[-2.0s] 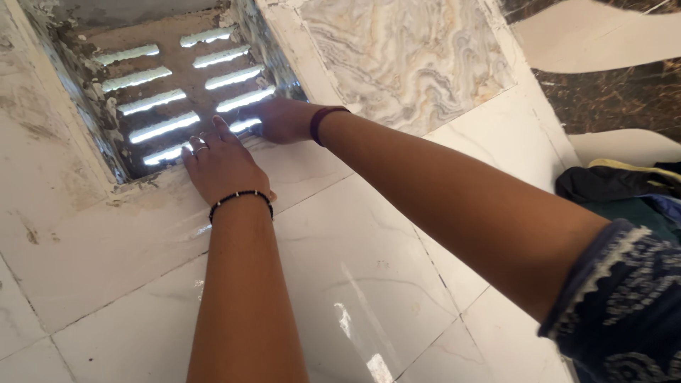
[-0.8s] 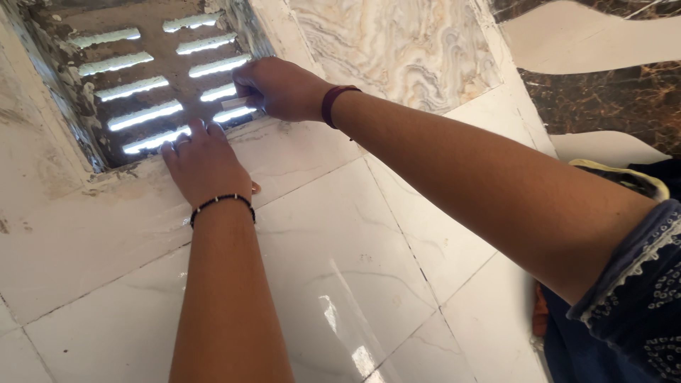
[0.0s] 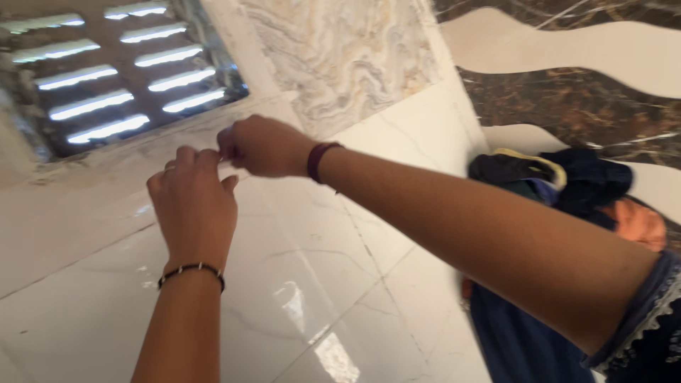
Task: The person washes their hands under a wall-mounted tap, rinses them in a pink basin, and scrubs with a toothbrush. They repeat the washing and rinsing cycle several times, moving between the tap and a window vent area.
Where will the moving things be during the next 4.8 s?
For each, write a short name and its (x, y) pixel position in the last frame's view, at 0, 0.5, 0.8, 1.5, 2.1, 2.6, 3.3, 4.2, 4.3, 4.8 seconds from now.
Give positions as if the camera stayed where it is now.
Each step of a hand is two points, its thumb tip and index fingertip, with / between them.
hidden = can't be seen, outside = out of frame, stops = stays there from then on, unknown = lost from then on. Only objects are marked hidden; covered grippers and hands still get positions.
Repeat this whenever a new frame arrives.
white razor with black head: (226, 162) (330, 228) (459, 245) outside hidden hidden hidden hidden hidden hidden
left hand: (232, 179)/(218, 161) (322, 228)/(314, 236) (450, 244)/(438, 250) outside unknown
right hand: (237, 158)/(230, 159) (336, 236)/(332, 232) (457, 253)/(451, 244) outside unknown

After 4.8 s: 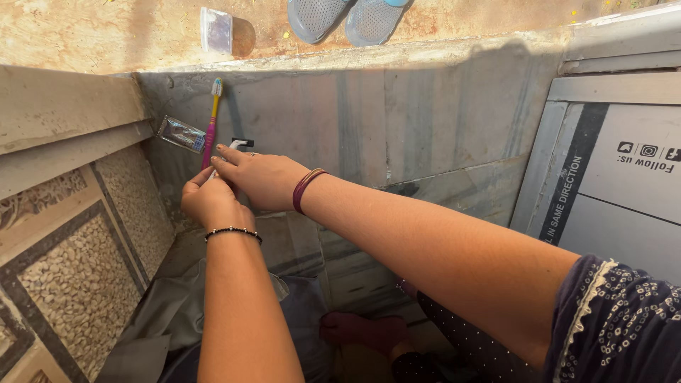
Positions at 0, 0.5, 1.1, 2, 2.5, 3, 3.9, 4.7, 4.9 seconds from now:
left hand: (219, 167)/(211, 169) (211, 165)/(201, 157) unknown

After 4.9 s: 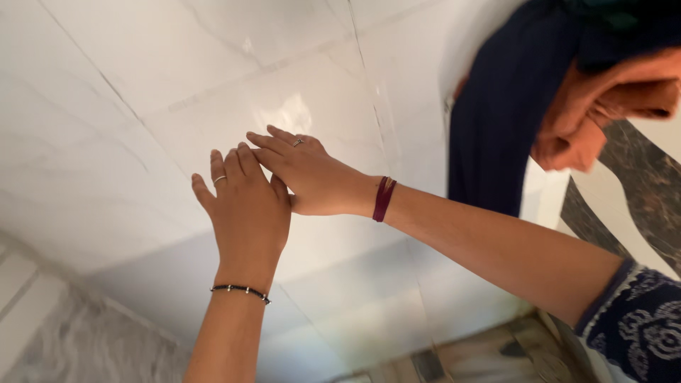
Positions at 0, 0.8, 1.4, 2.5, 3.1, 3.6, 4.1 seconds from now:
left hand: (275, 175)/(244, 150) outside outside outside outside outside outside
right hand: (283, 196)/(250, 151) outside outside outside outside outside outside

